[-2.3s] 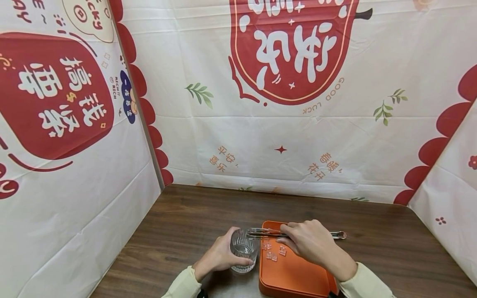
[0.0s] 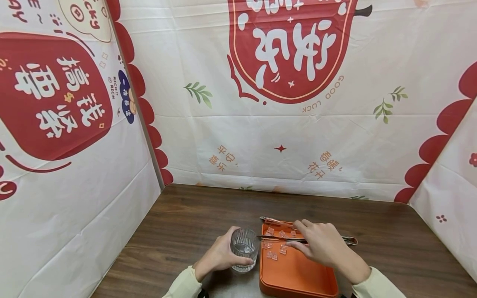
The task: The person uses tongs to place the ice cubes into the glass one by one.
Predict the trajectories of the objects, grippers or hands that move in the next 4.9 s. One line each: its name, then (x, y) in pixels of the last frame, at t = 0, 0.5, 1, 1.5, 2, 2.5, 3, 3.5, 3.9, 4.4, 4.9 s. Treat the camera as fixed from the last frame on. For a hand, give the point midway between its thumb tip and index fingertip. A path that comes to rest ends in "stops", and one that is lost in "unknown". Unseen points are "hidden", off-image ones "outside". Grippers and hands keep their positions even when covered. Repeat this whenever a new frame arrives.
metal tongs: (307, 234) (317, 237) (324, 239) (327, 241) (328, 245) (327, 247) (327, 248) stops
right hand: (299, 238) (309, 239) (314, 241) (316, 242) (317, 246) (318, 249) (318, 253) (316, 254) stops

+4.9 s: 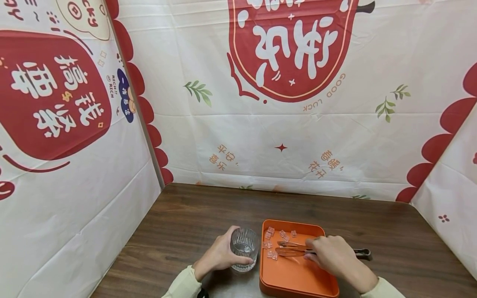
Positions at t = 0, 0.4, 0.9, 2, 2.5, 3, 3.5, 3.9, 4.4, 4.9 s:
metal tongs: (324, 251) (324, 251) (324, 251) (327, 244) (329, 242) (329, 241) (329, 240) (329, 240) (328, 239) (324, 237)
clear ice cube: (282, 248) (280, 247) (280, 246) (279, 236) (279, 233) (277, 231) (277, 229) (276, 228) (275, 227) (272, 226)
right hand: (315, 256) (315, 256) (315, 256) (318, 248) (319, 246) (319, 245) (320, 244) (319, 243) (318, 242) (314, 241)

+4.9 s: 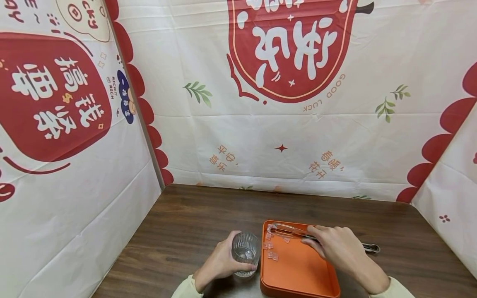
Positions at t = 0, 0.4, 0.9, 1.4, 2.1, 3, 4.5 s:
metal tongs: (325, 238) (317, 236) (306, 236) (300, 237) (299, 240) (303, 242) (320, 250)
clear ice cube: (273, 227) (265, 226) (255, 229) (249, 232) (247, 237) hidden hidden
right hand: (314, 242) (307, 239) (298, 240) (292, 243) (289, 245) (294, 245) (309, 254)

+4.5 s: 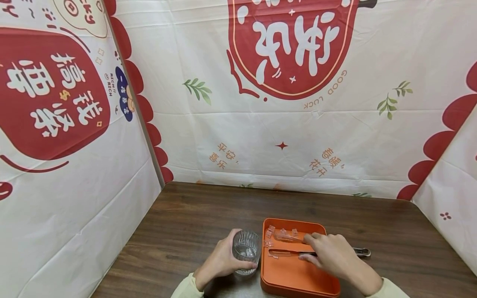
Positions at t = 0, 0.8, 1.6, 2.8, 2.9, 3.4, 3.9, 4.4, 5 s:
metal tongs: (320, 248) (319, 253) (318, 253) (321, 248) (322, 246) (325, 241) stops
clear ice cube: (276, 255) (276, 255) (275, 252) (276, 243) (276, 241) (278, 234) (278, 230) stops
right hand: (310, 252) (310, 258) (311, 259) (312, 252) (314, 251) (315, 246) (317, 243) stops

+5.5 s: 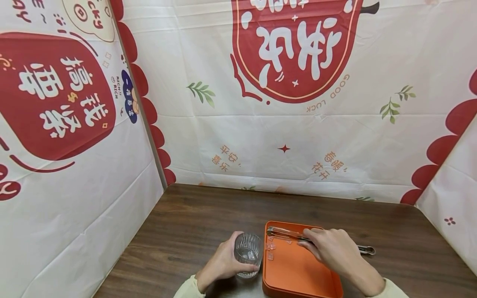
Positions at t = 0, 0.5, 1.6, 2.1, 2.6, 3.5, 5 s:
metal tongs: (321, 241) (310, 240) (300, 240) (300, 241) (302, 241) (313, 241) (319, 253)
clear ice cube: (271, 231) (261, 232) (252, 233) (250, 237) hidden hidden hidden
right hand: (312, 244) (301, 245) (291, 245) (291, 246) (291, 244) (300, 243) (309, 258)

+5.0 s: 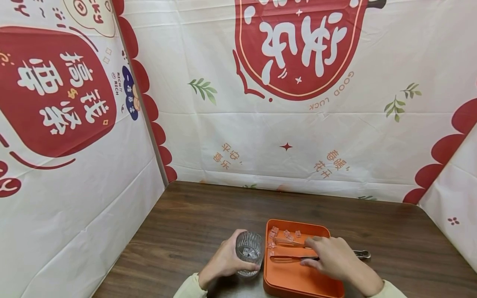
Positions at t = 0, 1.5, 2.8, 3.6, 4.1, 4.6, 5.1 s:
metal tongs: (320, 252) (315, 255) (316, 256) (319, 252) (323, 248) (325, 245) (325, 242)
clear ice cube: (271, 254) (271, 254) (271, 253) (272, 247) (274, 242) (275, 237) (274, 234)
right hand: (311, 257) (308, 262) (308, 261) (311, 258) (314, 255) (316, 251) (315, 247)

